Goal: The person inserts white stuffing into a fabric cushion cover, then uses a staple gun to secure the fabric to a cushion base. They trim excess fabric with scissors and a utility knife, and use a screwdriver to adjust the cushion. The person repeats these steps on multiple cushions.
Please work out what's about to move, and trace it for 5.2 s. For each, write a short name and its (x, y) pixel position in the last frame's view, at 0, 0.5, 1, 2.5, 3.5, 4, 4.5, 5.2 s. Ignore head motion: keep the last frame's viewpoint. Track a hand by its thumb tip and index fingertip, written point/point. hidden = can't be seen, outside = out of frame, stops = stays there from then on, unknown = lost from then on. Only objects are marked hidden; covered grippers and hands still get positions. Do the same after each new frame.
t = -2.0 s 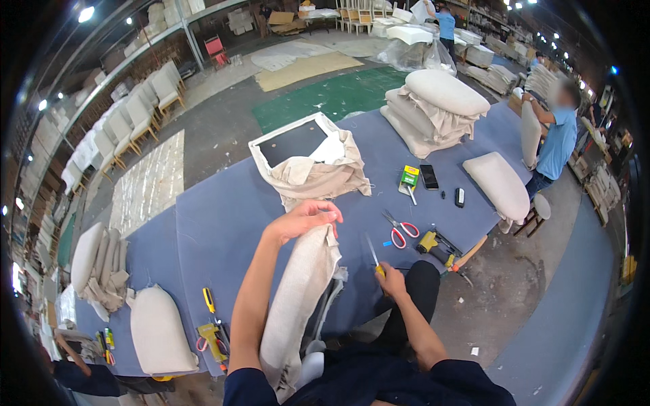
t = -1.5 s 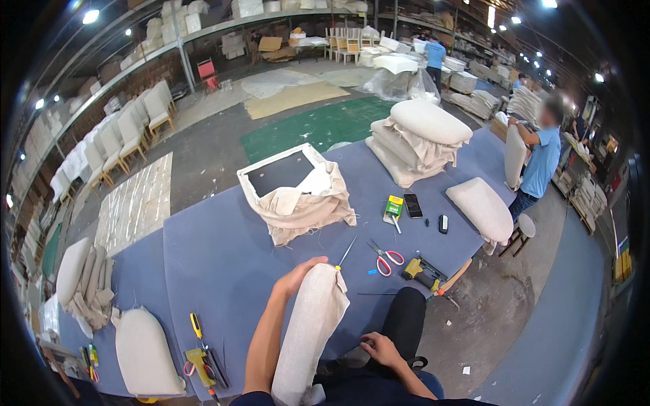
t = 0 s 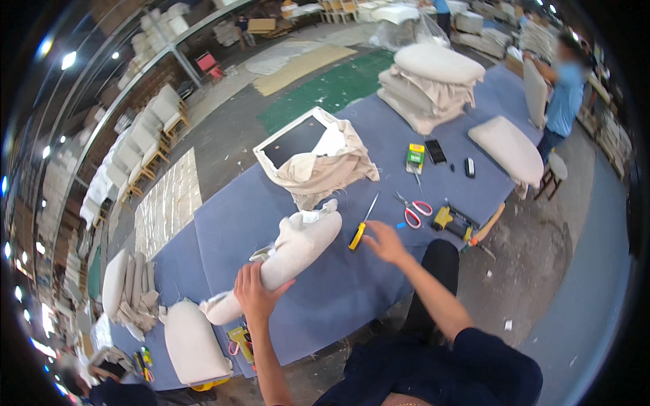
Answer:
beige fabric seat cushion with black base: (279, 264) (316, 289) (331, 293) (330, 294) (342, 292) stops
red and white scissors: (412, 209) (412, 209) (412, 209) (446, 321) (436, 334) (432, 331) (434, 331) (432, 324)
left hand: (292, 281)/(263, 265) (342, 345)/(337, 327) (340, 343)/(332, 332) (404, 332)/(405, 326) (399, 327)/(404, 318) (395, 322)/(402, 315) stops
right hand: (365, 241)/(366, 223) (426, 234)/(429, 224) (417, 228)/(423, 211) (435, 332)/(441, 335) (432, 328)/(439, 351) (425, 324)/(433, 345) (427, 324)/(437, 345) (427, 315)/(437, 340)

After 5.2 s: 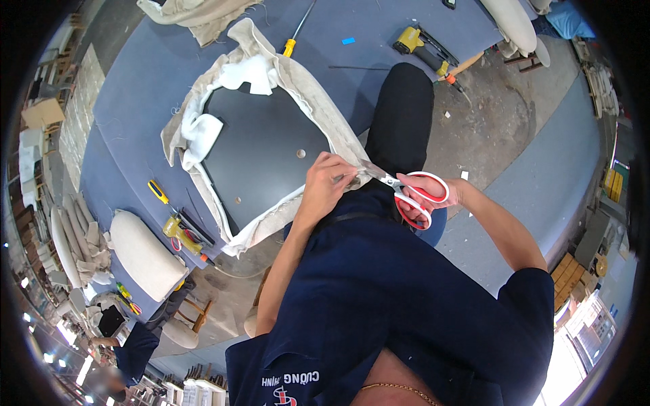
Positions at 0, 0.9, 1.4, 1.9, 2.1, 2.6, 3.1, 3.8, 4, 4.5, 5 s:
beige fabric seat cushion with black base: (262, 140) (264, 141) (262, 143) (260, 145) (260, 147) (259, 152) (257, 155) (259, 167) (255, 161) (257, 161) (255, 168)
red and white scissors: (406, 191) (407, 188) (395, 189) (402, 182) (400, 180) (400, 177) (392, 179) (392, 162) (387, 165) (383, 164) (378, 163)
left hand: (354, 174)/(355, 168) (348, 165)/(348, 161) (351, 168)/(350, 163) (338, 160)/(339, 156) (341, 161)/(342, 158) (341, 159)/(343, 156) (350, 162)/(351, 157) (354, 162)/(354, 158) (332, 166)/(336, 160) (333, 165)/(338, 158) (321, 174)/(326, 168)
right hand: (396, 172)/(411, 209) (395, 167)/(410, 205) (381, 166)/(398, 201) (385, 160)/(408, 197) (386, 161)/(407, 198) (387, 159)/(403, 199) (379, 158)/(393, 193) (379, 135)/(386, 175) (376, 144)/(387, 181) (365, 147)/(383, 176) (359, 147)/(382, 176)

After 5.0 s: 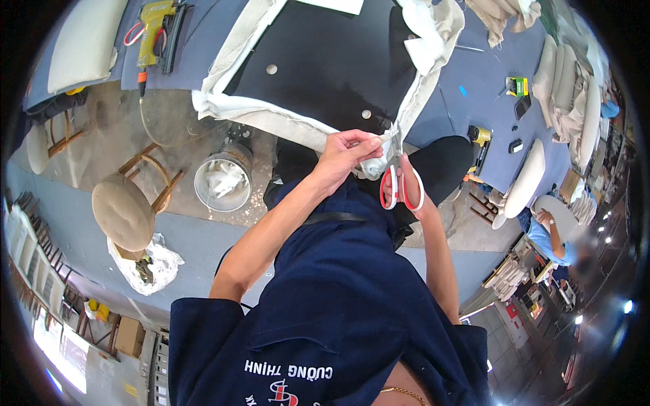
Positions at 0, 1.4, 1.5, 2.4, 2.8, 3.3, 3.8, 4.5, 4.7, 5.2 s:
beige fabric seat cushion with black base: (327, 63) (331, 68) (333, 67) (553, 143) (474, 138) (474, 148) (441, 123) (471, 134) (401, 100) (385, 90)
red and white scissors: (399, 176) (420, 171) (420, 170) (451, 115) (451, 115) (451, 115) (451, 115) (451, 115) hidden hidden
left hand: (373, 139)/(378, 139) (368, 179)/(364, 174) (370, 180)/(364, 175) (553, 160)/(533, 162) (476, 198)/(470, 189) (462, 193)/(473, 193) (440, 189)/(438, 181) (471, 219)/(467, 212) (486, 258)/(485, 251) (316, 70)/(288, 49)
right hand: (405, 153)/(391, 187) (432, 158)/(411, 172) (430, 158)/(409, 170) (525, 193)/(537, 150) (466, 200)/(474, 183) (457, 197)/(465, 188) (434, 190)/(441, 180) (456, 211)/(463, 203) (441, 220)/(445, 212) (448, 202)/(447, 192)

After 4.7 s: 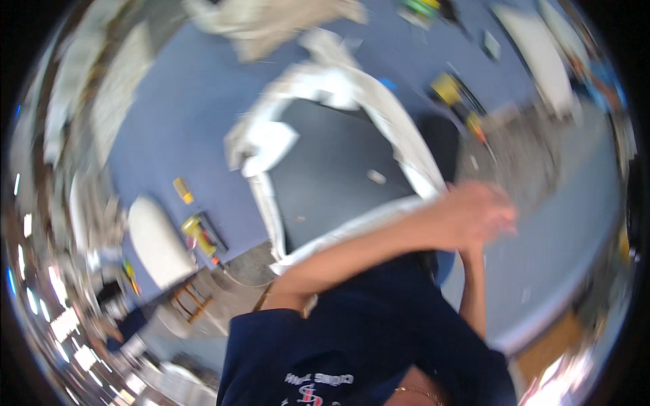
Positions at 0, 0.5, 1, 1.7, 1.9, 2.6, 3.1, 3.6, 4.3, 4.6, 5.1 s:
beige fabric seat cushion with black base: (335, 167) (325, 169) (342, 186) (330, 163) (332, 163) (330, 162) (328, 164) (327, 164) (323, 163) (323, 164) (329, 157)
left hand: (501, 234)/(495, 227) (285, 193)/(264, 193) (300, 218)/(293, 229) (453, 195)/(455, 182) (458, 196)/(460, 188) (457, 197)/(450, 188) (455, 188)/(455, 183) (450, 194)/(449, 179) (455, 186)/(448, 181) (457, 189)/(448, 187) (436, 176)/(439, 174)
right hand: (456, 219)/(459, 206) (447, 199)/(444, 188) (485, 191)/(484, 182) (455, 190)/(456, 179) (453, 191)/(456, 177) (458, 194)/(461, 182) (457, 189)/(458, 178) (457, 185)/(455, 173) (444, 177)/(444, 163) (444, 179)/(445, 164) (441, 180)/(440, 170)

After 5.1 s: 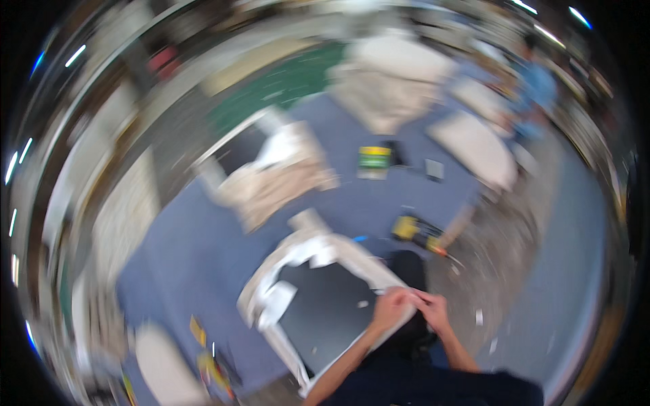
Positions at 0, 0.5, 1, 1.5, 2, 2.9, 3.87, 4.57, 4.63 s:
left hand: (410, 298)/(412, 296) (407, 300)/(406, 294) (412, 307)/(410, 299) (414, 303)/(410, 302) (423, 298)/(420, 293) (422, 299)/(418, 294) (419, 295)/(418, 293) (425, 299)/(422, 296) (417, 300)/(415, 297)
right hand: (415, 300)/(413, 293) (411, 301)/(409, 293) (415, 303)/(410, 299) (417, 302)/(413, 300) (422, 231)/(420, 228) (419, 201)/(415, 193) (426, 207)/(424, 201) (424, 173)/(426, 170) (420, 182)/(422, 179)

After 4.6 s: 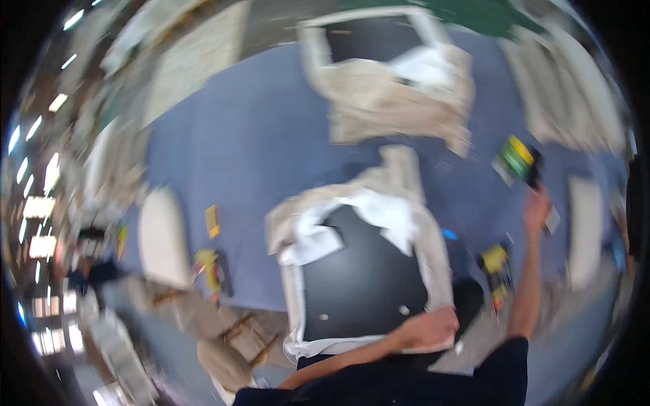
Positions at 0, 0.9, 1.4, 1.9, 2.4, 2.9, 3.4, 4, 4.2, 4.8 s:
yellow and black staple gun: (496, 272) (496, 272) (496, 272) (496, 272) (496, 272) (496, 272) (492, 254) (487, 348) (472, 353) (467, 346)
left hand: (446, 339)/(447, 334) (444, 333)/(447, 326) (457, 322)/(457, 315) (452, 328)/(454, 318) (453, 320)/(453, 316) (452, 317)/(454, 313) (452, 314)/(453, 311) (458, 311)/(457, 308) stops
right hand: (524, 201)/(527, 199) (494, 235)/(497, 232) (464, 319)/(465, 312) (458, 321)/(458, 316) (455, 323)/(459, 312) (459, 317)/(459, 310) (484, 263)/(500, 248) (483, 344)/(485, 335) (465, 355)/(465, 353) (457, 347)/(462, 336)

